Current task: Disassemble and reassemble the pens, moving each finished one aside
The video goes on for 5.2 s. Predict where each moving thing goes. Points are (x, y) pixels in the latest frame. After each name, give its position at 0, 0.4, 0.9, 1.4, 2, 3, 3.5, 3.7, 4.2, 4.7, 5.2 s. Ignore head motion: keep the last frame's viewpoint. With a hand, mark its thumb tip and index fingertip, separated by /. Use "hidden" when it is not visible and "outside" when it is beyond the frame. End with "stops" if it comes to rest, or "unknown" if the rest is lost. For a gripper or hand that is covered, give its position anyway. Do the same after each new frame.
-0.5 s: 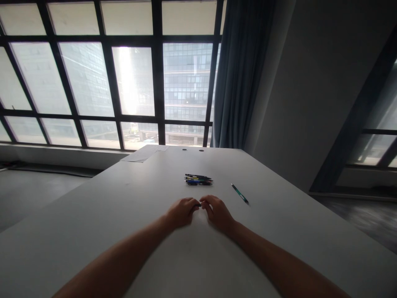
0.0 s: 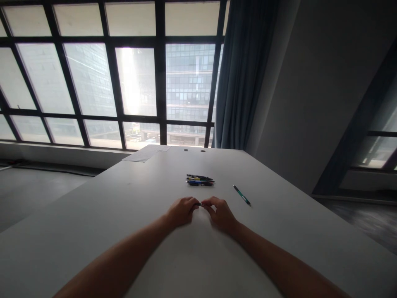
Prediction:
white pen with black grip: (200, 204) (201, 204) (200, 204) (201, 205) (200, 205) (203, 201) (210, 211) (209, 210) (217, 209) (223, 202) (224, 199)
left hand: (196, 206)/(200, 206) (197, 207)/(201, 206) (197, 208)/(201, 207) (198, 208)/(201, 208) (201, 208)/(202, 204) (196, 200)/(199, 205) (193, 196)/(195, 204) (194, 197)/(195, 205) stops
right hand: (203, 206)/(200, 204) (203, 204)/(201, 205) (201, 205)/(203, 207) (203, 205)/(205, 210) (204, 201)/(207, 212) (200, 209)/(200, 200) (199, 218)/(210, 215) (197, 217)/(209, 214) (208, 203)/(211, 210) (211, 195)/(213, 195) (210, 200)/(212, 207)

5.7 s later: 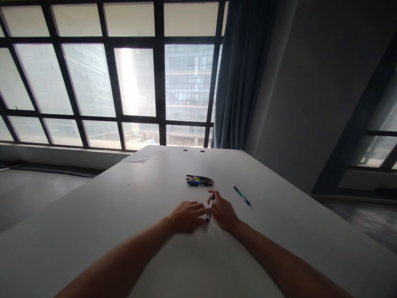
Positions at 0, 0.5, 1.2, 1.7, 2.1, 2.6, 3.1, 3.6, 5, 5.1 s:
white pen with black grip: (210, 209) (210, 204) (246, 180) (243, 192) (248, 191) (246, 189) (251, 195) stops
blue pen with black grip: (198, 184) (198, 184) (198, 184) (198, 184) (198, 184) (198, 184) (198, 184) (199, 183) (203, 204) (203, 203)
left hand: (208, 223)/(215, 212) (193, 214)/(212, 201) (198, 209)/(202, 209) (199, 209)/(202, 210) (199, 209)/(202, 209) (198, 209)/(202, 210) (199, 210)/(203, 211) (198, 209)/(203, 209) (197, 208)/(199, 205) (197, 210)/(198, 205)
right hand: (211, 201)/(209, 193) (216, 197)/(212, 193) (249, 188)/(250, 188) (239, 194)/(239, 188) (249, 195)/(249, 193) (242, 192)/(243, 189) (210, 186)/(208, 181) (212, 184)/(209, 181) (213, 201)/(210, 198) (212, 201)/(210, 198)

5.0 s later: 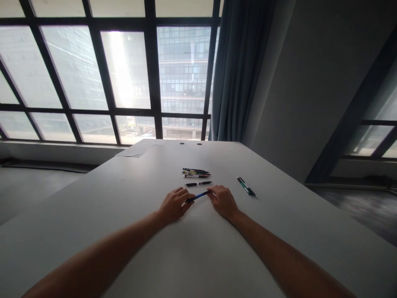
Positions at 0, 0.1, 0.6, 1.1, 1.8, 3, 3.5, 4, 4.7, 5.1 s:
blue pen with black grip: (198, 196) (199, 195) (198, 190) (196, 192) (195, 188) (191, 193) (189, 196) stops
left hand: (193, 201)/(195, 197) (193, 202)/(194, 197) (186, 190)/(186, 199) (183, 186)/(183, 201) (182, 189)/(187, 185) (192, 194)/(195, 191) (195, 198)/(195, 196) stops
right hand: (209, 193)/(206, 190) (208, 193)/(206, 190) (211, 188)/(208, 190) (208, 190)/(211, 200) (210, 191)/(208, 190) (204, 192)/(203, 193) (202, 194)/(202, 203) (199, 198)/(199, 196) (201, 196)/(201, 197) (200, 198)/(200, 191)

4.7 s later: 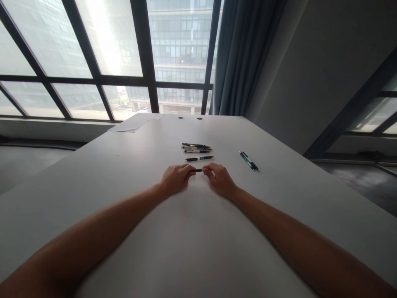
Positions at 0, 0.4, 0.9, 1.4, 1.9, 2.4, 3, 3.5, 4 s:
blue pen with black grip: (189, 171) (189, 171) (189, 170) (188, 170) (184, 171) (180, 172) stops
small silver pen tip: hidden hidden (204, 168) (207, 168) (200, 172) (204, 171) (204, 171) (212, 167) (219, 165)
left hand: (195, 172)/(196, 170) (194, 173)/(195, 170) (194, 172)/(195, 170) (192, 171)/(193, 170) (198, 175)/(188, 172) (197, 173)/(189, 176) stops
right hand: (202, 170)/(203, 171) (202, 172)/(201, 166) (205, 170)/(203, 168) (207, 169)/(205, 168) (200, 174)/(197, 173) (204, 172)/(203, 170) (206, 172)/(203, 171) (225, 166)/(221, 167) (222, 166)/(218, 160)

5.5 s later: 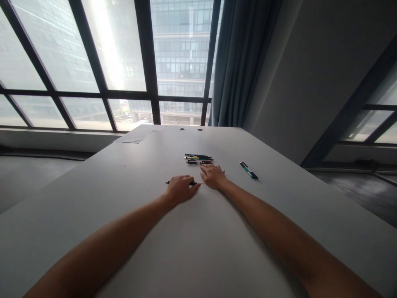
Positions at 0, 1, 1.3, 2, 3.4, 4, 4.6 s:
small pen spring: hidden (205, 180) (204, 182) (205, 180) (218, 174) hidden hidden
left hand: (200, 184)/(193, 186) (197, 184)/(199, 184) (200, 184)/(196, 180) (200, 184)/(201, 184) (193, 184)/(199, 178) (198, 186)/(206, 179) (193, 175)/(192, 176)
right hand: (201, 172)/(200, 167) (209, 180)/(207, 181) (206, 182)/(205, 183) (207, 181)/(205, 183) (222, 175)/(222, 175) (205, 182)/(203, 183) (211, 179)/(212, 180)

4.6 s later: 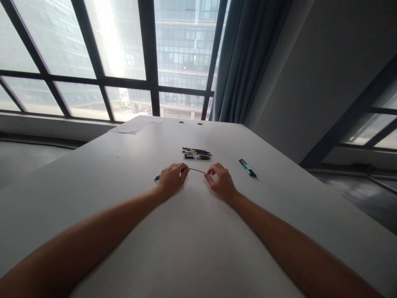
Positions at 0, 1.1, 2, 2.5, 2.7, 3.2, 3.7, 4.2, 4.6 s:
blue pen with black grip: (171, 173) (171, 173) (184, 174) (186, 176) (183, 175) (177, 170) (182, 172) (186, 171) (186, 172)
thin ink refill: (197, 171) (205, 171) (207, 171) (206, 171) (202, 174) (202, 168) stops
left hand: (188, 169)/(188, 171) (182, 173)/(187, 168) (181, 166)/(182, 168) (186, 177)/(193, 177) (189, 178)/(193, 179) (182, 168)/(185, 167) (187, 174)/(195, 172) (190, 173)/(197, 167) (190, 173)/(196, 169)
right hand: (207, 174)/(208, 176) (213, 175)/(215, 177) (196, 198)/(204, 202) (210, 175)/(212, 174) (211, 175)/(211, 178) (212, 171)/(210, 173) (208, 172)/(205, 174) (216, 172)/(215, 172) (217, 172)/(218, 174)

